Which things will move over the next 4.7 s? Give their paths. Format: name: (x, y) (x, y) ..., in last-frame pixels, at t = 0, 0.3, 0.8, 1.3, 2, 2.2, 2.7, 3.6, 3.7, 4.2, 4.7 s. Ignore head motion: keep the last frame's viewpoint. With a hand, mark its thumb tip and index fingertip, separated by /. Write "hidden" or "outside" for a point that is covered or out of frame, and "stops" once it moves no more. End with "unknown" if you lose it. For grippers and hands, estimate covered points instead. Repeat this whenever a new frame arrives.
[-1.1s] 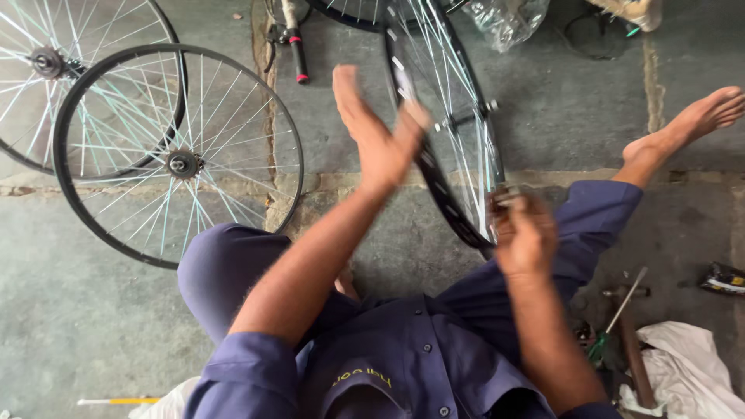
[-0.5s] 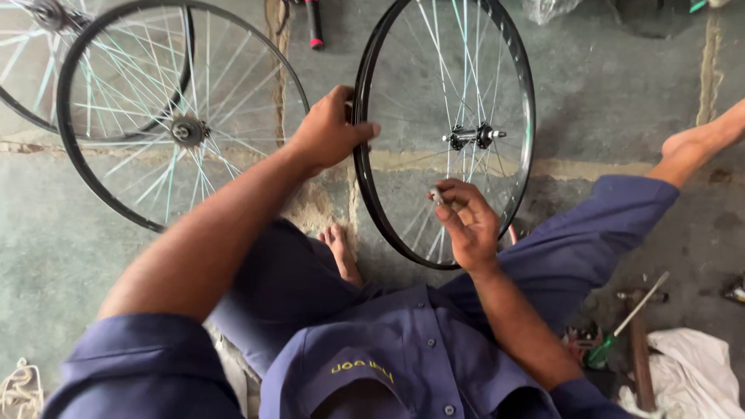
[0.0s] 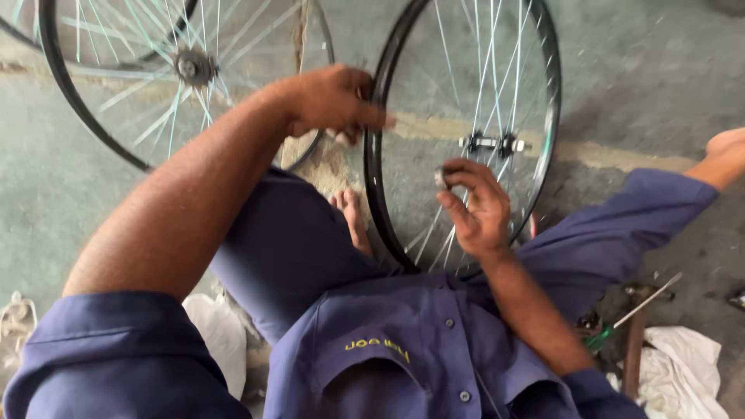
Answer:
black-rimmed spoked bicycle wheel: (475, 135) (474, 147) (477, 152) (455, 150) (447, 139) (442, 143) (463, 143) stops
small round metal spoke wrench: (442, 178) (414, 174) (389, 180) (393, 190) (370, 163) (353, 176) (368, 187) stops
left hand: (391, 121)/(374, 108) (387, 126)/(365, 103) (381, 78)/(375, 102) (411, 82)/(395, 70) (382, 112)/(345, 130) (368, 58)/(366, 81) (370, 77)/(362, 96) (372, 83)/(358, 108) (375, 83)/(361, 105) (375, 85)/(361, 108) (367, 88)/(353, 110)
right hand: (440, 193)/(447, 179) (410, 189)/(424, 174) (385, 195)/(393, 181) (391, 201)/(399, 188) (374, 165)/(376, 157) (355, 183)/(357, 178) (356, 207)/(361, 179) (364, 202)/(385, 192) (356, 183)/(373, 175) (357, 190)/(366, 180) (365, 212)/(368, 183)

